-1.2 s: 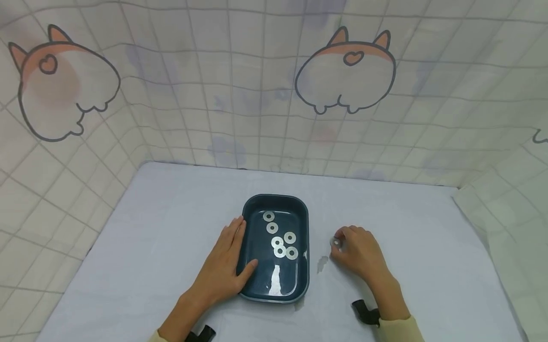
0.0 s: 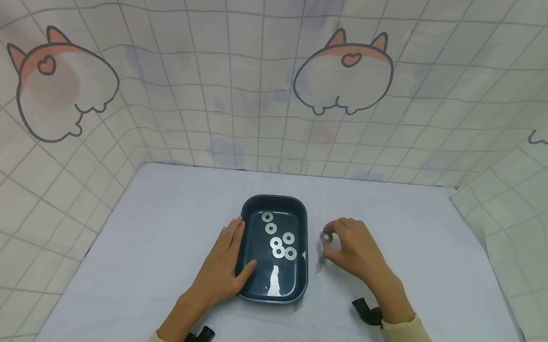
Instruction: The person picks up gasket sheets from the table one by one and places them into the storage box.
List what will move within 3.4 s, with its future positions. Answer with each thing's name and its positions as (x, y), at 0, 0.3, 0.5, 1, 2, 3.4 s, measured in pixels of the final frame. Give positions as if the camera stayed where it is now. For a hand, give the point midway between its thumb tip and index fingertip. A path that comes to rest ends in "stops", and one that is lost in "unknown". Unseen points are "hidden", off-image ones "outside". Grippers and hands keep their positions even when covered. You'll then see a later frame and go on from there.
silver metal ring gasket: (326, 237) (321, 234) (317, 232) (306, 228) (290, 218) (278, 221)
right hand: (324, 236) (319, 234) (314, 231) (303, 228) (289, 218) (279, 212)

